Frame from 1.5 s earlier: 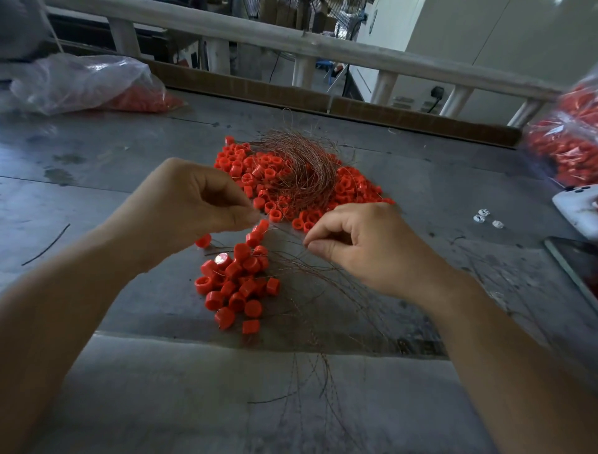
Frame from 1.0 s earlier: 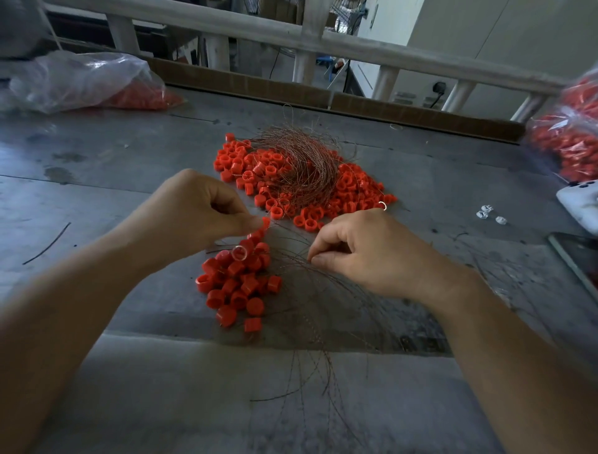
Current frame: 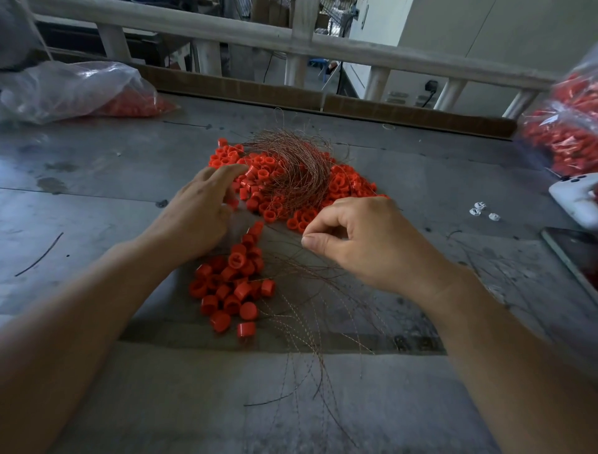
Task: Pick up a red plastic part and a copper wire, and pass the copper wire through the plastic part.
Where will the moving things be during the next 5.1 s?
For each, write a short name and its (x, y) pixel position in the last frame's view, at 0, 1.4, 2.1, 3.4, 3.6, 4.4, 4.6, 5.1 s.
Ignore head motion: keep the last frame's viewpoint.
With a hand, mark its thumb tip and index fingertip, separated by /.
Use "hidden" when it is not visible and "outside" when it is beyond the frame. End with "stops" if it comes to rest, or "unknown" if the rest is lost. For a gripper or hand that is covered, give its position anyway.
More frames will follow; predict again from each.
red plastic cap: hidden (267, 211) hidden hidden hidden (341, 250) (341, 250) (320, 228)
thin copper wire: hidden (310, 179) (311, 194) (299, 225) (305, 209) (314, 197) (346, 182) (366, 172)
left hand: (223, 201)/(247, 158) (286, 229)/(293, 177) (300, 239)/(312, 221) (292, 230)/(300, 234) (286, 229)/(303, 204) (281, 227)/(295, 226) (294, 234)/(311, 232) (351, 237)/(363, 232)
right hand: (296, 235)/(296, 238) (320, 174)/(318, 164) (318, 181)/(323, 192) (295, 221)/(293, 225) (308, 207)/(308, 217) (327, 177)/(336, 196) (355, 163)/(357, 184) (370, 155)/(371, 173)

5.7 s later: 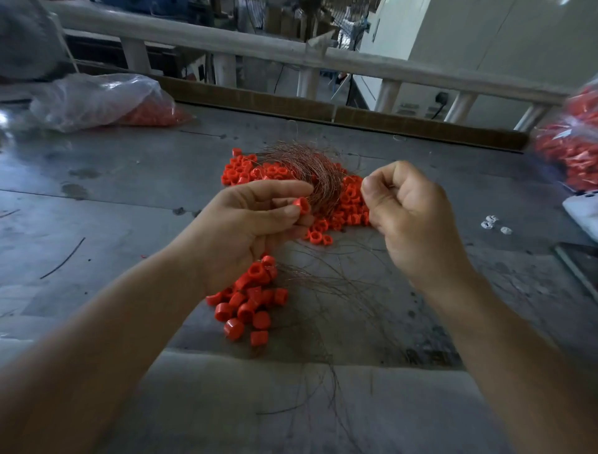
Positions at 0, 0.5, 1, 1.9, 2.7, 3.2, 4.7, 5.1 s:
thin copper wire: (353, 185) (326, 207) (327, 207) (324, 208) (325, 209) (325, 208) (327, 218) (323, 227)
left hand: (299, 220)/(317, 196) (297, 235)/(316, 210) (295, 225)/(315, 205) (298, 224)/(323, 199) (295, 220)/(320, 200) (292, 222)/(319, 200) (297, 220)/(321, 198) (298, 224)/(321, 205)
right hand: (355, 174)/(361, 194) (322, 198)/(332, 217) (326, 197)/(335, 216) (324, 203)/(330, 218) (318, 208)/(323, 221) (323, 205)/(326, 218) (320, 216)/(331, 226) (306, 231)/(314, 237)

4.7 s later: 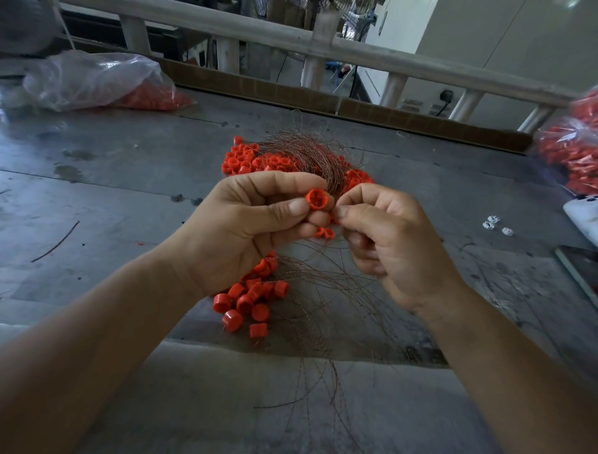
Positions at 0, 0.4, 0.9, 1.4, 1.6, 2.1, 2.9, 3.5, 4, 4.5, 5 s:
red plastic cap: (317, 198) (315, 202) (315, 199) (314, 198) (314, 199) (310, 203) (312, 207) (311, 212) (312, 216) (310, 214) (311, 219)
thin copper wire: (333, 211) (327, 219) (328, 207) (329, 206) (330, 208) (352, 201) (351, 218) (344, 239) (342, 243) (330, 250) (327, 256)
small red plastic insert: hidden hidden hidden hidden hidden hidden hidden (336, 207) (341, 201) (321, 210) (316, 218)
left hand: (303, 211)/(329, 189) (303, 215)/(328, 196) (305, 216)/(327, 194) (304, 215)/(326, 191) (305, 217)/(326, 192) (299, 217)/(320, 199) (302, 222)/(324, 206) (302, 226)/(323, 211) (305, 228)/(321, 211) (307, 226)/(317, 210) (310, 231)/(324, 217)
right hand: (325, 208)/(336, 219) (309, 223)/(319, 229) (321, 205)/(334, 215) (323, 205)/(334, 215) (321, 215)/(329, 221) (385, 194)/(382, 196) (376, 189)/(374, 181) (337, 205)/(329, 197) (337, 199)/(328, 191) (311, 217)/(312, 196) (310, 224)/(311, 191)

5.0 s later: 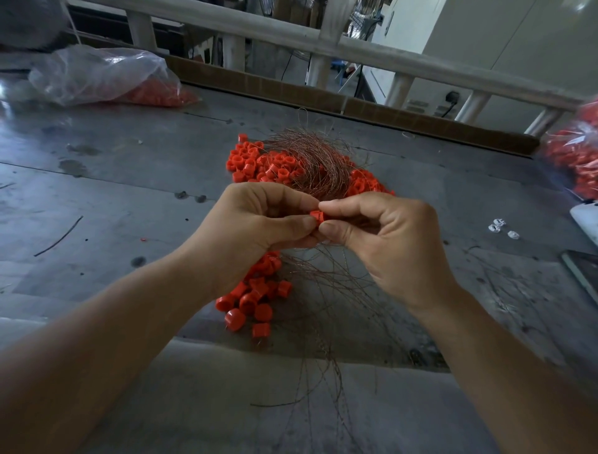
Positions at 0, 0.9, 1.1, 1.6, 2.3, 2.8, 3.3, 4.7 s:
red plastic cap: (316, 217) (322, 225) (320, 229) (324, 238) (328, 224) (324, 217) (288, 196) hidden
thin copper wire: (332, 256) (336, 264) (338, 268) (332, 274) (339, 263) (334, 256) (323, 206) hidden
small red plastic insert: (321, 216) (326, 224) (326, 229) hidden hidden hidden hidden hidden
left hand: (315, 230)/(330, 215) (316, 235)/(334, 229) (314, 241)/(332, 220) (343, 257)/(345, 195) (323, 234)/(329, 179) (322, 224)/(331, 182) (306, 206)/(314, 168) (266, 205)/(269, 195)
right hand: (315, 223)/(317, 189) (316, 233)/(317, 209) (314, 245)/(314, 214) (306, 251)/(306, 241) (317, 237)/(311, 203) (321, 226)/(309, 191) (335, 209)/(325, 212) (341, 209)/(347, 223)

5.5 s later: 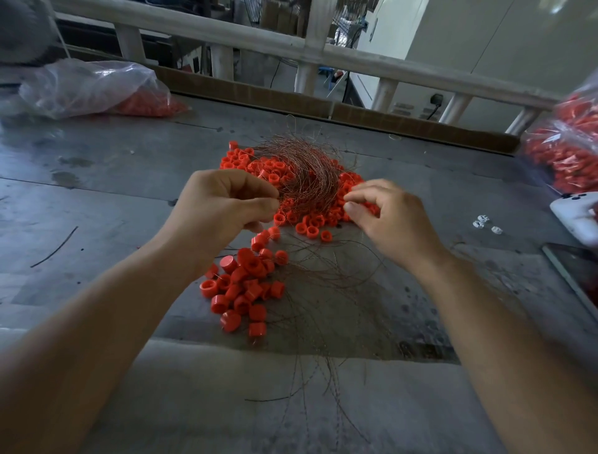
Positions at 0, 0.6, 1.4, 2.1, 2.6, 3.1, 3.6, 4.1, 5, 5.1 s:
red plastic cap: hidden hidden hidden hidden (290, 199) (302, 216) (304, 218) (291, 204) (283, 181) (279, 179)
thin copper wire: hidden hidden (301, 207) (298, 208) (327, 191) (323, 201) (325, 203) hidden hidden hidden
left hand: (276, 207)/(278, 197) (277, 210)/(280, 192) (279, 204)/(278, 201) (289, 209)/(300, 210) (298, 219)/(309, 185) (317, 233)/(327, 206) (312, 229)/(326, 200) (296, 212)/(304, 175) (296, 195)/(297, 153) (289, 193)/(287, 149)
right hand: (344, 202)/(342, 196) (311, 212)/(321, 188) (315, 215)/(313, 209) (309, 208)/(306, 204) (344, 181)/(343, 188) (327, 195)/(325, 201) (333, 200)/(331, 195) (348, 198)/(352, 168) (418, 138)/(410, 180) (429, 141)/(429, 184)

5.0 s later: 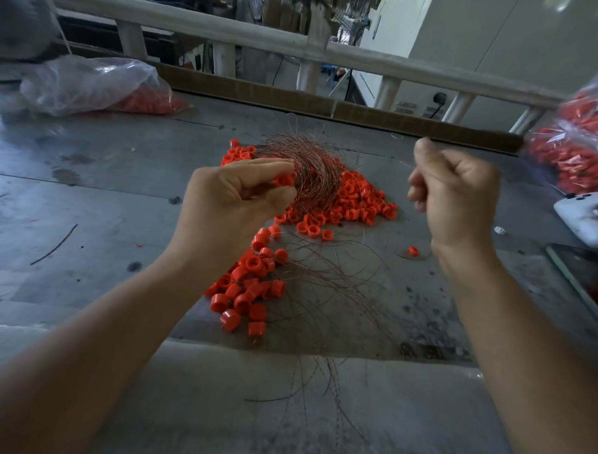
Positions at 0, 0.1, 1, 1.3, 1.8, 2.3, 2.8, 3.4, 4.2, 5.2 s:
red plastic cap: (283, 180) (279, 178) (291, 198) (310, 218) (293, 193) (304, 200) (297, 198) (305, 205) (311, 206) (312, 203)
thin copper wire: hidden hidden (342, 173) (323, 204) (327, 193) (323, 198) (320, 201) (319, 207) (323, 209) (326, 212)
left hand: (297, 194)/(297, 152) (289, 192)/(288, 148) (299, 209)/(307, 174) (324, 229)/(335, 191) (298, 210)/(309, 177) (302, 218)/(322, 188) (295, 210)/(305, 191) (298, 225)/(318, 196) (299, 224)/(322, 195) (302, 220)/(324, 195)
right hand: (421, 137)/(412, 179) (432, 140)/(431, 184) (358, 169)/(356, 166) (324, 204)/(315, 190) (342, 191)/(337, 190) (335, 197)/(331, 197) (336, 201)/(330, 200) (327, 205)/(321, 205) (325, 210)/(320, 208) (320, 211)/(338, 192)

